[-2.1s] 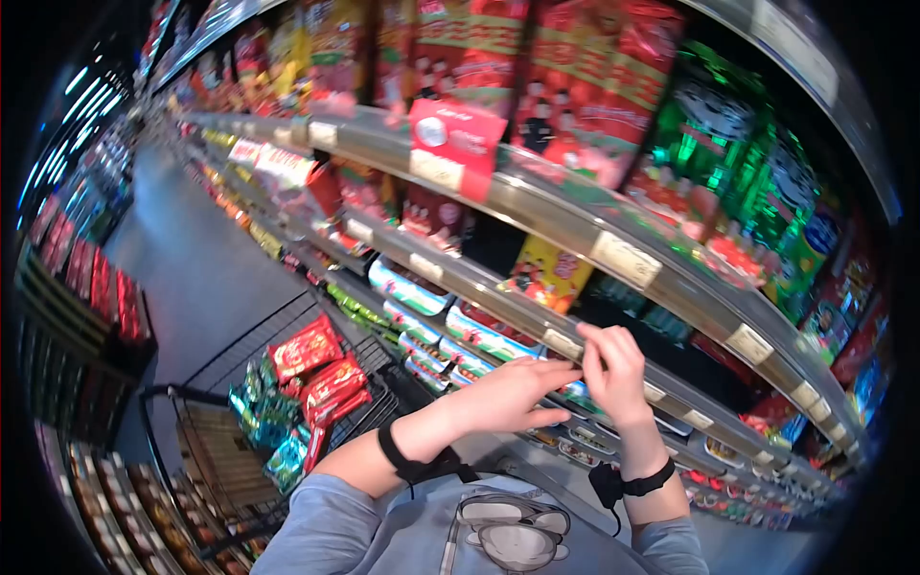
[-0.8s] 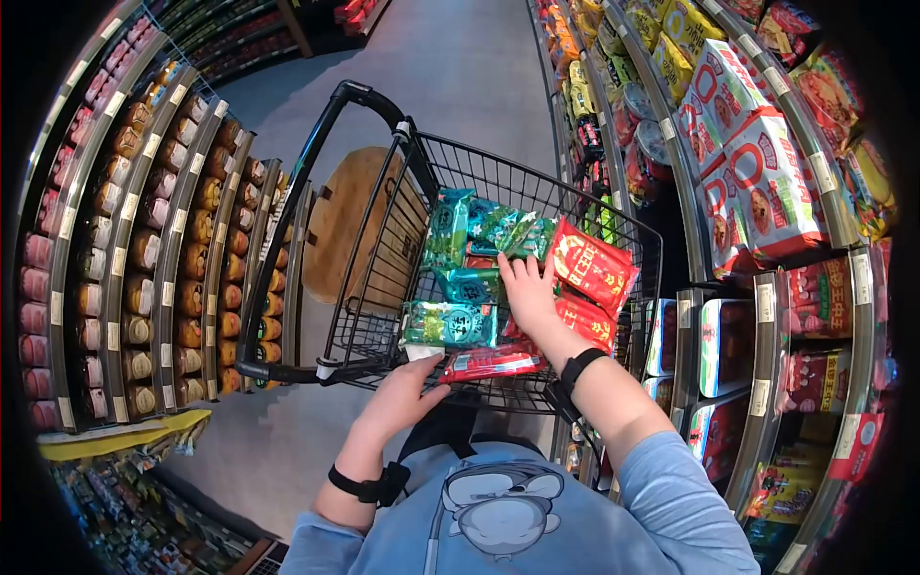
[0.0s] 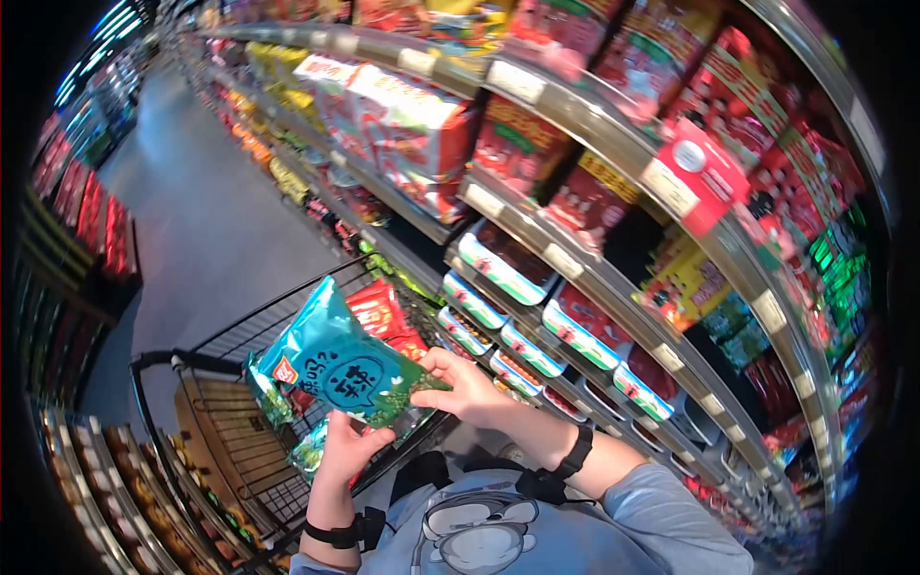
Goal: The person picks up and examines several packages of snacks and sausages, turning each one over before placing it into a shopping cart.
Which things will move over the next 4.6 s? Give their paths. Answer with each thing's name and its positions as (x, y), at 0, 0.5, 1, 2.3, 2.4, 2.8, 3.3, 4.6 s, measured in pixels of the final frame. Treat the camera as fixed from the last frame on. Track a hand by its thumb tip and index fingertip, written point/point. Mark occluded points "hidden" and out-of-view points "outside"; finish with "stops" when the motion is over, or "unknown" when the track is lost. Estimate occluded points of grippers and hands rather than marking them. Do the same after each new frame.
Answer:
teal snack bag: (342, 367) (580, 367) (651, 385) (727, 350) (718, 344) (718, 345) (720, 350) hidden
left hand: (392, 431)/(373, 388) (585, 416)/(582, 364) (661, 407)/(652, 391) (718, 395)/(733, 364) (710, 393)/(724, 363) (714, 395)/(721, 350) (714, 392)/(719, 348) (354, 483)/(344, 469)
right hand: (413, 404)/(416, 381) (592, 421)/(598, 372) (690, 406)/(674, 395) (728, 337)/(732, 327) (726, 336)/(731, 329) (721, 337)/(732, 326) (725, 334)/(733, 327) (438, 420)/(421, 405)

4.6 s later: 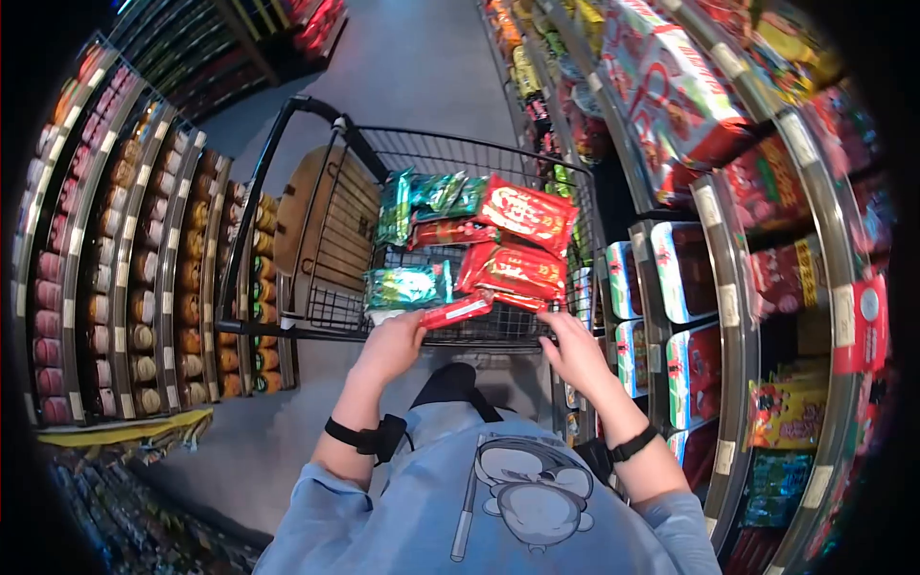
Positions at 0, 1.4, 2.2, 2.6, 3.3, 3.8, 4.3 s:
red sausage pack with gold lettering: (454, 312) (775, 351) (789, 532) (784, 510) (780, 483) (756, 463) (747, 435)
left hand: (423, 334)/(424, 316) (641, 285)/(655, 281) (662, 500)/(679, 481) (674, 493)/(688, 475) (695, 428)/(673, 437) (671, 387)/(654, 410) (661, 390)/(651, 400)
right hand: (546, 341)/(545, 317) (653, 416)/(675, 383) (747, 470)/(748, 458) (755, 470)/(750, 449) (754, 443)/(748, 431) (734, 428)/(723, 421) (737, 420)/(734, 417)

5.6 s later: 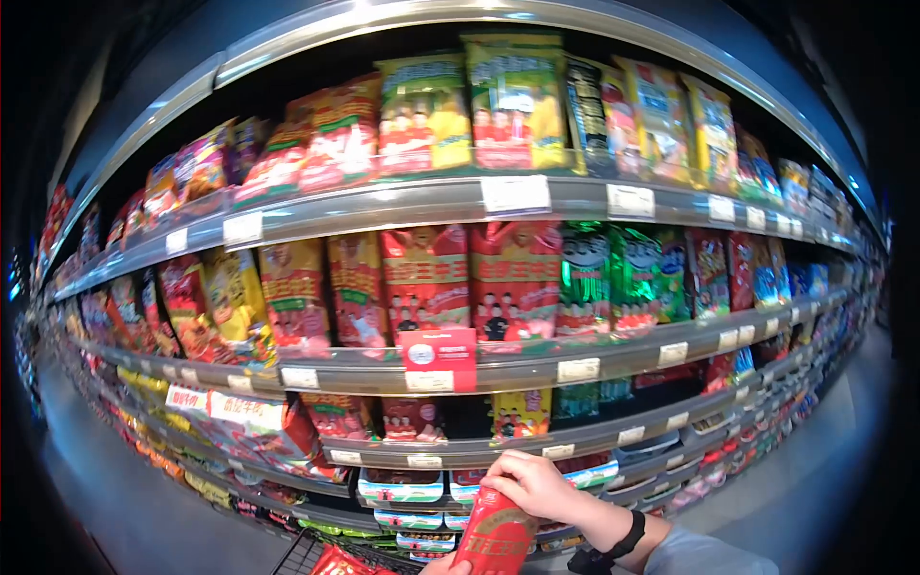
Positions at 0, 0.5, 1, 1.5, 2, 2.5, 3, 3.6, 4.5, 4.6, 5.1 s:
red sausage pack with gold lettering: (497, 538) (476, 507) (494, 501) (489, 517) (449, 513) (439, 533) (428, 534) (509, 524) (701, 494) (713, 490) (734, 477)
left hand: (469, 562)/(477, 546) (437, 532)/(461, 522) (442, 526)/(477, 513) (441, 532)/(471, 521) (465, 565)/(432, 530) (433, 565)/(398, 531) (424, 569)/(386, 533) (491, 559)/(452, 526) (683, 520)/(665, 503) (696, 517)/(678, 502) (730, 509)/(710, 496)
right hand: (489, 483)/(493, 479) (519, 516)/(512, 489) (537, 530)/(522, 510) (526, 534)/(517, 523) (476, 551)/(479, 525) (475, 538)/(469, 532) (470, 540)/(457, 531) (525, 541)/(511, 525) (707, 501)/(693, 500) (719, 498)/(704, 497) (738, 483)/(726, 483)

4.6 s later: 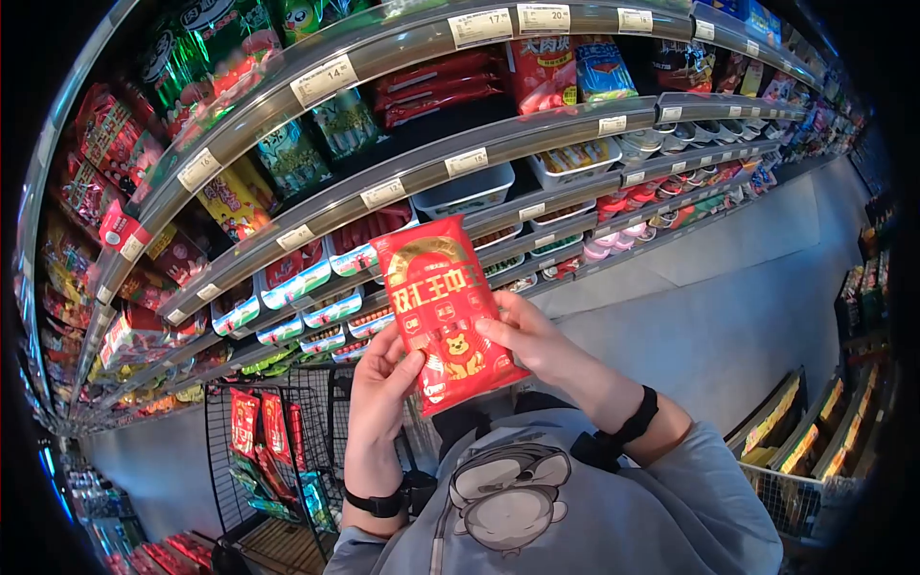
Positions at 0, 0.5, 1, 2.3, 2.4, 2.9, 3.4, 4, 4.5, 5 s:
red sausage pack with gold lettering: (447, 312) (507, 288) (448, 241) (471, 100) (471, 100) (469, 92) stops
left hand: (419, 355)/(405, 315) (506, 348)/(483, 307) (448, 304)/(427, 262) (460, 118)/(445, 96) (460, 116)/(444, 94) (414, 139)/(408, 120) (407, 198)/(404, 144) (410, 210)/(403, 146) (425, 219)/(411, 157) (367, 439)/(356, 418)
right hand: (479, 322)/(472, 307) (542, 295)/(530, 284) (485, 256)/(476, 241) (487, 115)/(497, 89) (489, 119)/(496, 94) (524, 156)/(517, 108) (533, 166)/(513, 113) (534, 169)/(516, 116) (534, 171)/(516, 116) (524, 170)/(499, 112)

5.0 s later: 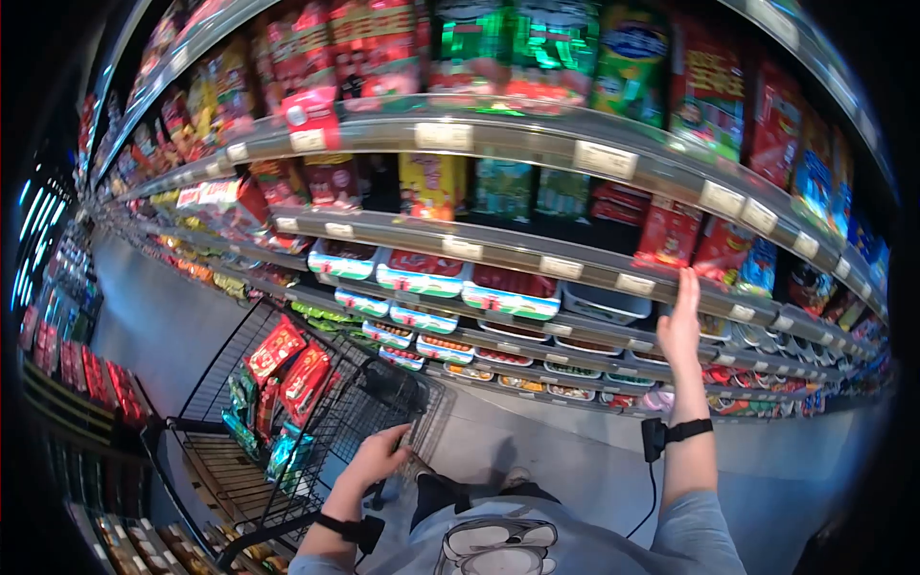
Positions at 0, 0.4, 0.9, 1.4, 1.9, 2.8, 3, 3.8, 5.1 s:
red sausage pack with gold lettering: (303, 378) (303, 378) (303, 378) (303, 378) (303, 378) (255, 381) (263, 393) (200, 393) (200, 393)
red sausage pack with gold lettering: (276, 348) (276, 348) (276, 348) (276, 348) (276, 348) (276, 348) (276, 348) (276, 348) (317, 392)
orange and blue sausage pack: hidden hidden hidden hidden hidden hidden hidden (288, 366) (264, 362)
left hand: (411, 452)/(410, 429) (286, 422)/(280, 407) (269, 413)/(268, 404) (263, 424)/(262, 419) (251, 455)/(250, 454) (246, 458)/(241, 454) (250, 453)/(245, 450) (251, 474)/(244, 471) (243, 454)/(237, 448)
right hand: (675, 320)/(688, 267) (561, 332)/(563, 294) (347, 366)/(338, 354) (306, 357)/(296, 352) (288, 360)/(270, 341) (294, 380)/(282, 360) (311, 389)/(293, 376) (293, 351)/(268, 334) (272, 355)/(260, 340)

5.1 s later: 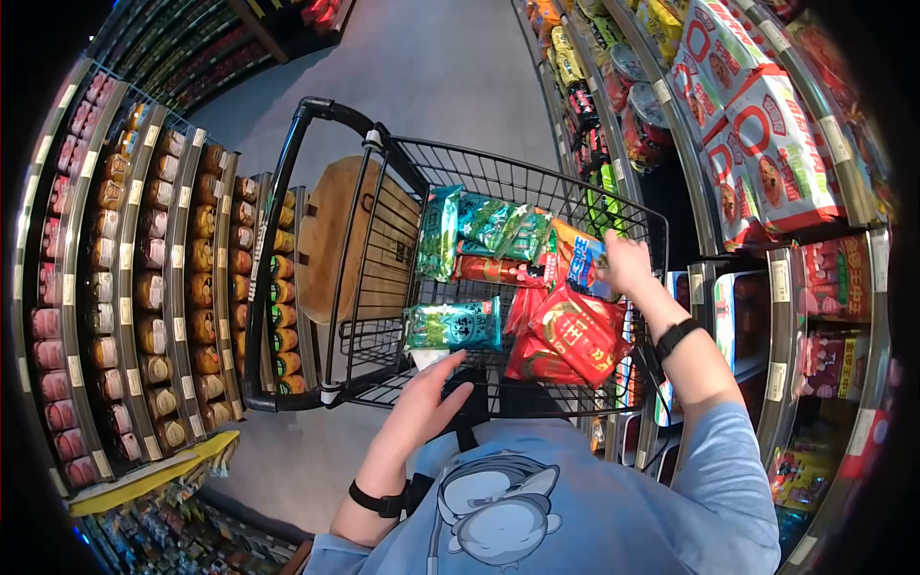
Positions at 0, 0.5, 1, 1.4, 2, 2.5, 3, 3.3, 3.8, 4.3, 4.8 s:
orange and blue sausage pack: (581, 259) (636, 312) (660, 475) outside outside outside outside outside outside stops
left hand: (466, 388)/(459, 354) (626, 346)/(637, 323) (704, 474)/(695, 496) outside outside outside outside outside outside stops
right hand: (600, 277)/(611, 246) (651, 398)/(689, 389) (602, 535)/(655, 496) outside outside outside outside outside outside outside outside

